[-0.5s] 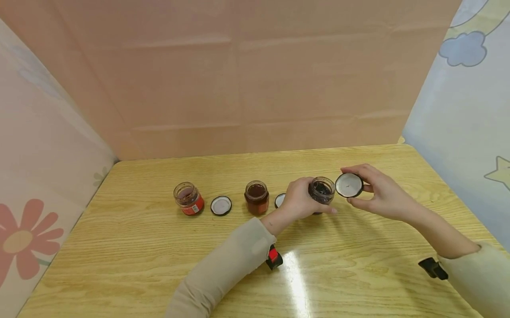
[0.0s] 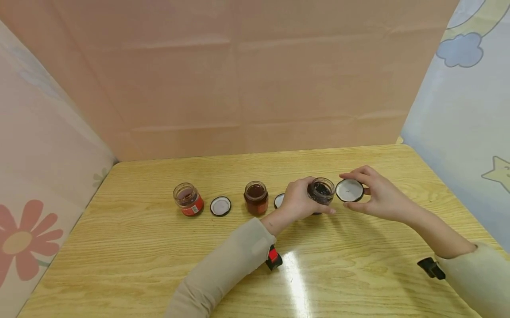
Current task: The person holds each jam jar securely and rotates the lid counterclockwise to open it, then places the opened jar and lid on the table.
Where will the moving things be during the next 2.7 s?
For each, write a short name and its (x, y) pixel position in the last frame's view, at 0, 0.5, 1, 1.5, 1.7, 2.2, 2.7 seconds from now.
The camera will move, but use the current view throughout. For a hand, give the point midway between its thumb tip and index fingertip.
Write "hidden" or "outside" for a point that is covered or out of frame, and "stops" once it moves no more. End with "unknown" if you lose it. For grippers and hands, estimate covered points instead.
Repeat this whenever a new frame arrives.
black jar lid with white inside: (349, 191) (349, 193) (345, 195) (343, 200) stops
right hand: (349, 193) (348, 198) (347, 198) (346, 203) stops

